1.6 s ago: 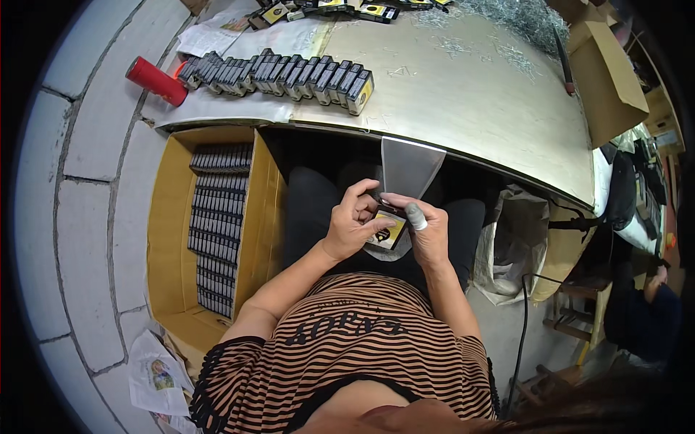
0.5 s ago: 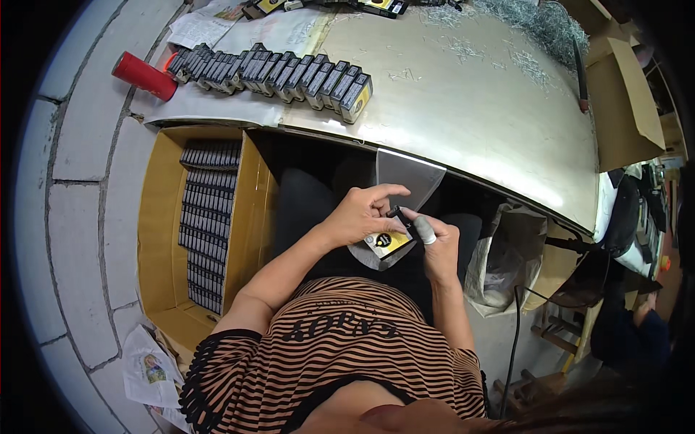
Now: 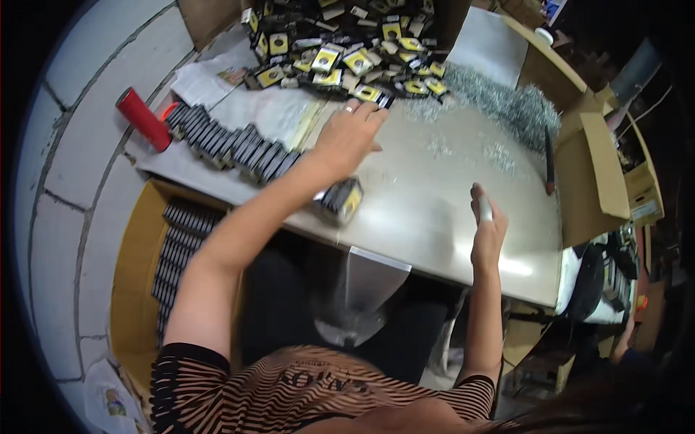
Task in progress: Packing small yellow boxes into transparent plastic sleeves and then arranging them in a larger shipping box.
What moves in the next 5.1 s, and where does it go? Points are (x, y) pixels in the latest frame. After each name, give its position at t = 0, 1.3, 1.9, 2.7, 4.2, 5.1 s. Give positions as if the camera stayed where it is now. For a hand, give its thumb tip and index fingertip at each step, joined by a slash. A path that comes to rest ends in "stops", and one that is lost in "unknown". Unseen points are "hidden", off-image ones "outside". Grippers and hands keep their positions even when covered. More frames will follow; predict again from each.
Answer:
small yellow and black box: (370, 95) (352, 322) (354, 319) (332, 329) (338, 330) (372, 317)
left hand: (376, 148)/(386, 120) (359, 307)/(361, 303) (353, 321)/(363, 302) (335, 334)/(334, 302) (340, 324)/(335, 292) (368, 319)/(369, 290)
right hand: (478, 196)/(474, 185) (381, 215)/(402, 195) (379, 318)/(368, 296) (338, 316)/(356, 277) (365, 310)/(363, 306) (389, 284)/(384, 279)

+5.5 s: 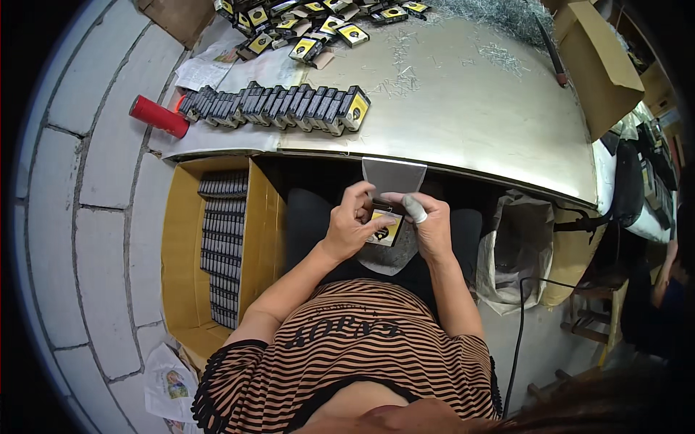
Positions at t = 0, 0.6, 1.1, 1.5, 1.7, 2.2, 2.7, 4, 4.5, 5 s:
small yellow and black box: (384, 227) (398, 235) (377, 155) (362, 105) stops
small yellow and black box: (352, 35) (352, 35) (352, 35) (363, 25) (373, 58) (322, 207) (390, 241) (364, 231) (348, 234) (361, 236)
left hand: (390, 220)/(377, 193) (403, 228)/(398, 185) (381, 90)/(373, 80) (372, 30)/(356, 30) (377, 49)/(373, 42) (324, 195)/(321, 171) (398, 244)/(399, 230) (358, 238)/(345, 202) (356, 248)/(338, 214) (365, 238)/(340, 188)
right hand: (395, 203)/(391, 198) (414, 216)/(408, 209) (422, 119)/(422, 99) (384, 50)/(396, 32) (396, 76)/(396, 55) (434, 96)/(432, 80) (381, 149)/(381, 130) (392, 219)/(382, 204) (380, 214)/(363, 201) (363, 217)/(355, 212)

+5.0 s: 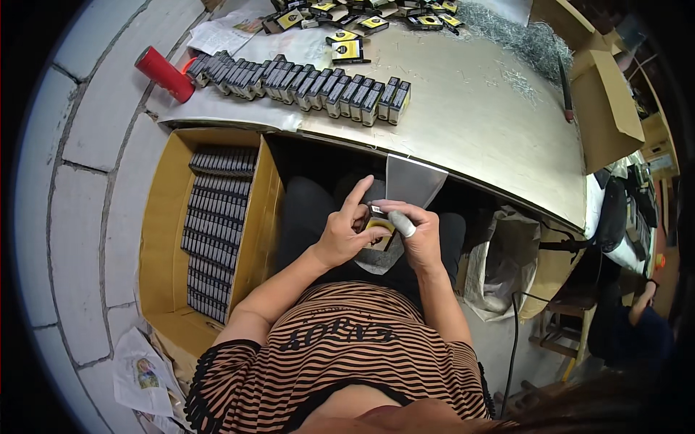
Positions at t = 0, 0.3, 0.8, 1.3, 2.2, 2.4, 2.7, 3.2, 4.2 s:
small yellow and black box: (378, 231) (388, 230) (398, 168) (406, 107) stops
small yellow and black box: (346, 50) (346, 50) (346, 50) (356, 42) (358, 223) (391, 235) (391, 240) (384, 247) (383, 237)
left hand: (383, 233)/(367, 179) (392, 233)/(380, 178) (431, 112)/(423, 99) (359, 58)/(357, 23) (361, 231)/(365, 213) (392, 239)/(397, 229) (385, 246)/(397, 222) (387, 257)/(394, 245) (384, 247)/(378, 217)
right hand: (390, 212)/(380, 206) (402, 210)/(398, 204) (520, 97)/(517, 91) (480, 76)/(482, 69) (445, 126)/(450, 110) (416, 160)/(416, 138) (445, 206)/(438, 186) (405, 229)/(402, 218) (404, 208)/(383, 190)

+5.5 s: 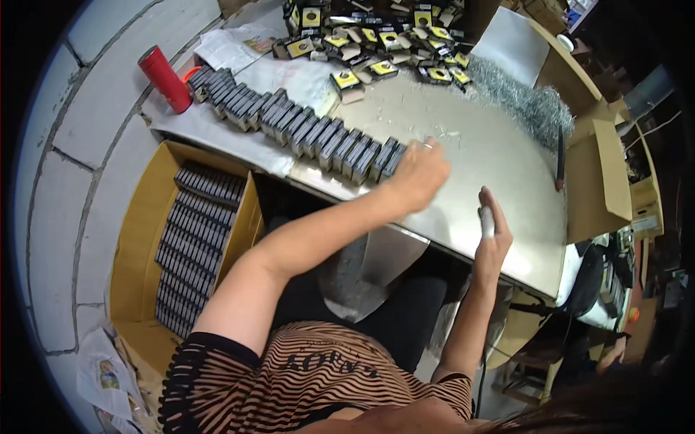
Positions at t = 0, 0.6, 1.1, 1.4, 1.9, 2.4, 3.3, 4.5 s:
small yellow and black box: hidden hidden (390, 184) (363, 233) (337, 280) (362, 296) (366, 288) (366, 290)
left hand: (447, 176)/(438, 168) (376, 88)/(371, 75) (391, 180)/(417, 158) (351, 344)/(362, 340) (342, 284)/(348, 274) (370, 286)/(372, 282) (362, 287)/(370, 280) (374, 299)/(366, 245)
right hand: (488, 209)/(489, 191) (401, 95)/(407, 79) (448, 198)/(455, 174) (423, 197)/(432, 175) (422, 196)/(432, 179) (420, 278)/(415, 255) (379, 294)/(375, 285) (383, 286)/(380, 276)

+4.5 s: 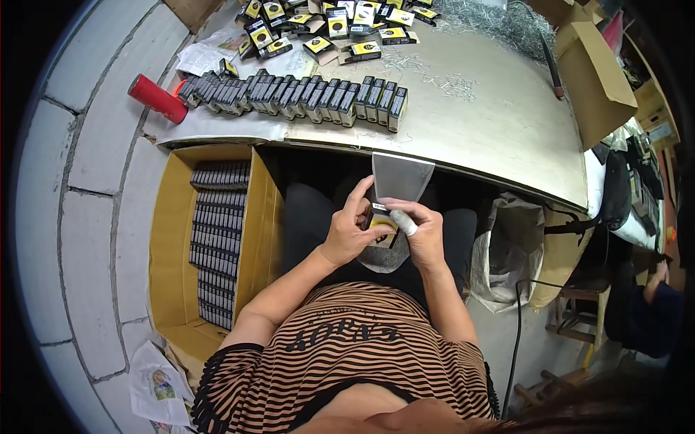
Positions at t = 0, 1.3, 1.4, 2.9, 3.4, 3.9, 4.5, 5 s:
small yellow and black box: (381, 227) (416, 109) stops
small yellow and black box: (364, 51) (360, 48) (360, 48) (392, 243) (376, 246) (376, 241) (382, 240) (410, 235)
left hand: (388, 231)/(366, 178) (348, 53)/(350, 48) (350, 52)/(350, 47) (392, 227)/(395, 222) (384, 248)/(391, 235) (371, 245)/(366, 212) (388, 239)/(369, 187) (412, 225)/(406, 179)
right hand: (392, 213)/(387, 205) (403, 78)/(409, 58) (407, 82)/(414, 60) (398, 169)/(398, 147) (390, 242)/(382, 230) (394, 219)/(382, 201) (394, 222)/(390, 213) (425, 220)/(421, 213)

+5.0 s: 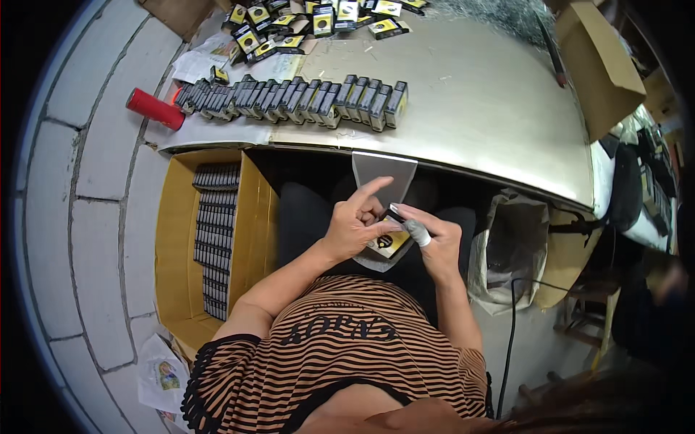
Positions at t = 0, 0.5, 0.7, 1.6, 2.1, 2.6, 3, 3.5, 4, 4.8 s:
small yellow and black box: (389, 238) (414, 113) (414, 109) hidden hidden hidden hidden hidden hidden hidden
row of small black boxes: (323, 102) (323, 102) (323, 102) (323, 102) (336, 104) (342, 93) (373, 97) (360, 96) (147, 239) (242, 279)
left hand: (394, 227)/(386, 179) (316, 134)/(314, 137) (332, 134)/(323, 133) (267, 81)/(256, 75) (293, 77)/(279, 85) (293, 79)/(262, 75) (318, 107)/(293, 89) (304, 98)/(287, 100) (109, 265)/(104, 266) (209, 269)/(211, 269)
right hand: (404, 222)/(400, 215) (434, 101)/(435, 90) (427, 103)/(430, 94) (399, 104)/(418, 68) (393, 100)/(418, 119) (405, 103)/(433, 94) (441, 118)/(464, 99) (434, 95)/(456, 98) (204, 182)/(218, 190) (272, 283)/(278, 278)

